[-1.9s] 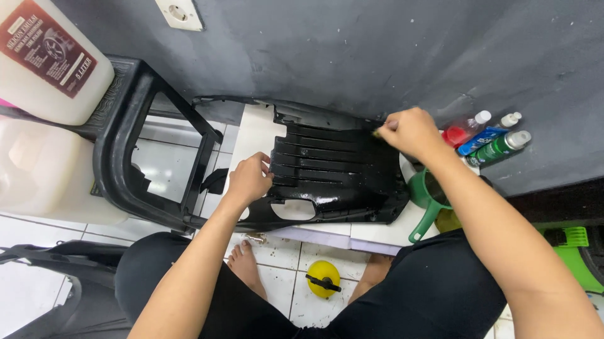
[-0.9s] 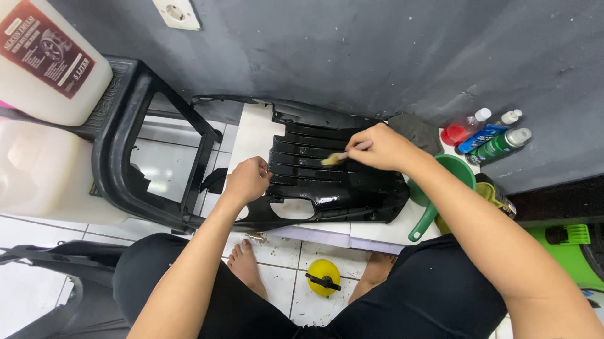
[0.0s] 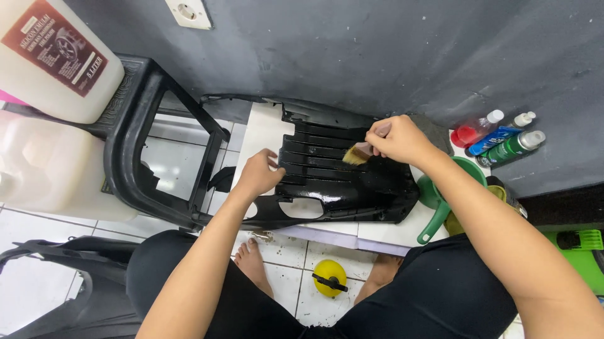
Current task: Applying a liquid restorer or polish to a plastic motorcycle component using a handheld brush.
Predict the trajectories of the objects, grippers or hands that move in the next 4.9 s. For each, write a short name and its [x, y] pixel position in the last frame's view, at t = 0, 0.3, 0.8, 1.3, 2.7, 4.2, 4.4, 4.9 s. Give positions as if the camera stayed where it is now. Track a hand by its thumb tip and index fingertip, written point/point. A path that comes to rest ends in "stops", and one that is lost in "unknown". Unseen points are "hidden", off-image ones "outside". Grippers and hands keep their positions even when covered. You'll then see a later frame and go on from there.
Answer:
black plastic motorcycle panel: [338, 169] [339, 170] [348, 163] [352, 169] [342, 184] [352, 202] stops
paintbrush with pink handle: [366, 147] [362, 157] [380, 154] [376, 154] [402, 128] [357, 150] [360, 136] [343, 147]
left hand: [281, 170]/[275, 160] [300, 154]/[295, 143] [306, 149]/[308, 135] [311, 158]/[314, 145] [281, 173]/[289, 158] [318, 193]/[300, 195] stops
right hand: [368, 136]/[368, 148] [369, 148]/[366, 155] [385, 146]/[385, 155] [382, 142]/[379, 153] [415, 100]/[412, 119] [363, 133]/[364, 145] [369, 118]/[370, 129] [346, 128]/[352, 141]

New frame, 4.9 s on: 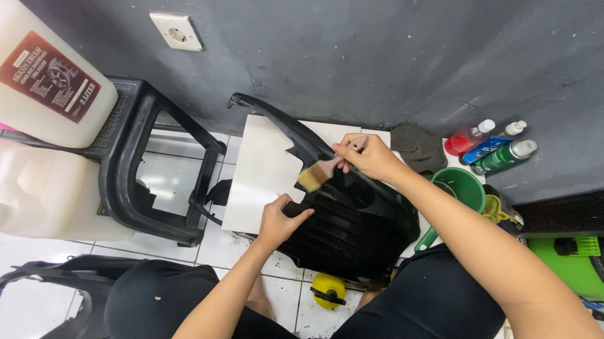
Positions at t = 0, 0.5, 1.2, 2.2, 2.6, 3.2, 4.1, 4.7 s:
black plastic motorcycle panel: [343, 217] [339, 212] [342, 215] [341, 213] [343, 215] [331, 215] [338, 211] [340, 210]
paintbrush with pink handle: [331, 165] [359, 153] [348, 134] [306, 133] [324, 132] [269, 112] [271, 104] [289, 120]
right hand: [334, 146]/[340, 159] [363, 132]/[366, 144] [351, 119]/[353, 132] [312, 112]/[313, 127] [329, 113]/[331, 126] [275, 113]/[272, 108] [278, 102]/[276, 102] [293, 105]/[294, 113]

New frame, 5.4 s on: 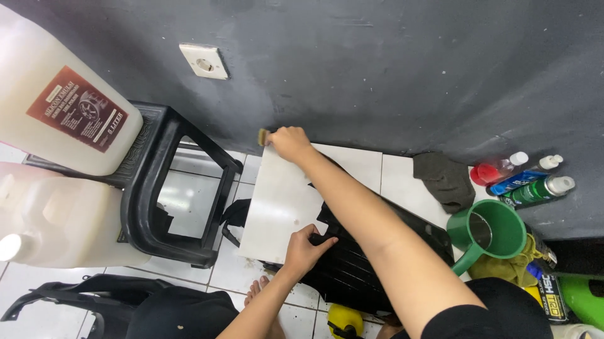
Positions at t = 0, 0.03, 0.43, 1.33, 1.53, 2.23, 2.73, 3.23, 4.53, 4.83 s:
black plastic motorcycle panel: [351, 252] [351, 252] [358, 248] [369, 245] [369, 246] [360, 234] [356, 235] stops
paintbrush with pink handle: [269, 138] [270, 138] [292, 141] [353, 167] [369, 168] [365, 168] [357, 163] [358, 176] [414, 207] [435, 215]
left hand: [334, 240]/[317, 244] [334, 240]/[317, 244] [334, 240]/[316, 245] [334, 238]/[315, 244] [332, 238]/[314, 243] [323, 233]/[307, 241] [320, 230]/[304, 239] stops
right hand: [278, 143]/[273, 142] [280, 144]/[275, 143] [299, 134]/[300, 137] [361, 160]/[360, 160] [376, 158]/[376, 156] [375, 156]/[373, 156] [367, 156]/[367, 156] [367, 170]/[366, 169] [427, 204]/[422, 200] [439, 212]/[439, 206]

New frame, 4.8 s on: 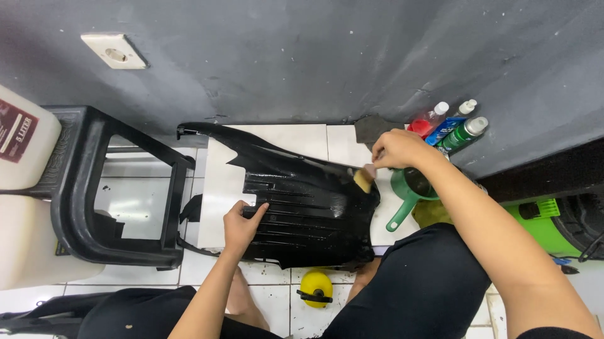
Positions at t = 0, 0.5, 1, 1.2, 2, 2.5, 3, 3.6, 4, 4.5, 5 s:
paintbrush with pink handle: [370, 171] [352, 172] [366, 172] [346, 154] [330, 148] [303, 143] [342, 158] [370, 169] [368, 145] [371, 152] [394, 147]
right hand: [373, 168]/[372, 162] [359, 168]/[357, 163] [370, 163]/[373, 161] [354, 150]/[357, 148] [339, 144]/[340, 143] [310, 135]/[313, 134] [346, 147]/[351, 145] [373, 153]/[375, 155] [373, 144]/[373, 143] [380, 148]/[381, 146] [402, 146]/[404, 144]

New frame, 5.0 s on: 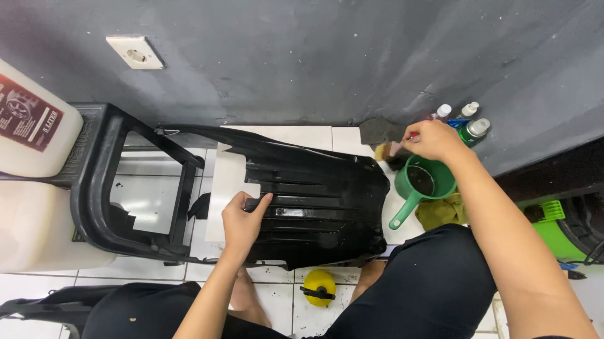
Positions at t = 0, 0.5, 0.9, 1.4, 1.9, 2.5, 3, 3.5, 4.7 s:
black plastic motorcycle panel: [308, 200] [310, 184] [309, 176] [302, 171] [302, 169] [301, 165] [301, 167] [303, 171] [299, 173]
paintbrush with pink handle: [396, 146] [402, 115] [348, 165] [358, 169] [333, 177] [323, 210] [316, 216] [298, 230] [353, 184]
left hand: [267, 197]/[255, 211] [261, 169]/[248, 182] [271, 152]/[257, 161] [265, 143]/[252, 149] [251, 171]/[243, 158] [251, 160]/[244, 149] [250, 159]/[244, 147] [251, 162]/[243, 150] [253, 164]/[244, 151]
right hand: [404, 145]/[406, 143] [417, 123]/[419, 118] [361, 165]/[357, 158] [372, 168]/[371, 163] [347, 173]/[344, 172] [335, 208]/[329, 208] [326, 219]/[322, 216] [316, 240]/[304, 244] [363, 181]/[363, 175]

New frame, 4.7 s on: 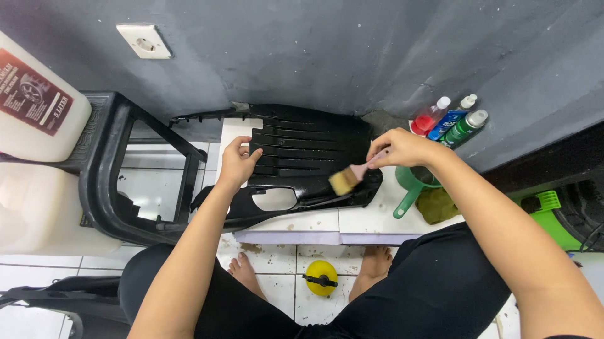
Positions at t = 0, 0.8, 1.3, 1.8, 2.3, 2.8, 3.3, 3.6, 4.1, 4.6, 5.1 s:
black plastic motorcycle panel: [304, 162] [305, 162] [307, 158] [308, 159] [314, 155] [303, 140] [293, 128] [280, 137] [270, 138] [250, 120] [269, 120]
paintbrush with pink handle: [358, 171] [324, 151] [329, 137] [344, 117] [331, 115] [342, 135] [353, 104] [360, 96] [357, 98] [350, 97] [352, 64]
left hand: [259, 153]/[251, 140] [260, 153]/[252, 142] [261, 154]/[252, 143] [260, 153]/[252, 143] [264, 135]/[257, 126] [265, 111]/[269, 97] [248, 103]/[232, 70] [170, 168]/[70, 223] [250, 167]/[239, 157] [190, 113]/[195, 119] [236, 133]/[238, 134]
right hand: [368, 168]/[367, 162] [334, 148]/[332, 142] [337, 134]/[336, 129] [345, 111]/[343, 119] [342, 117]/[335, 115] [326, 206]/[334, 168] [342, 166]/[339, 138] [345, 160]/[346, 126] [336, 156]/[344, 127] [319, 163]/[339, 125] [344, 72]/[339, 89]

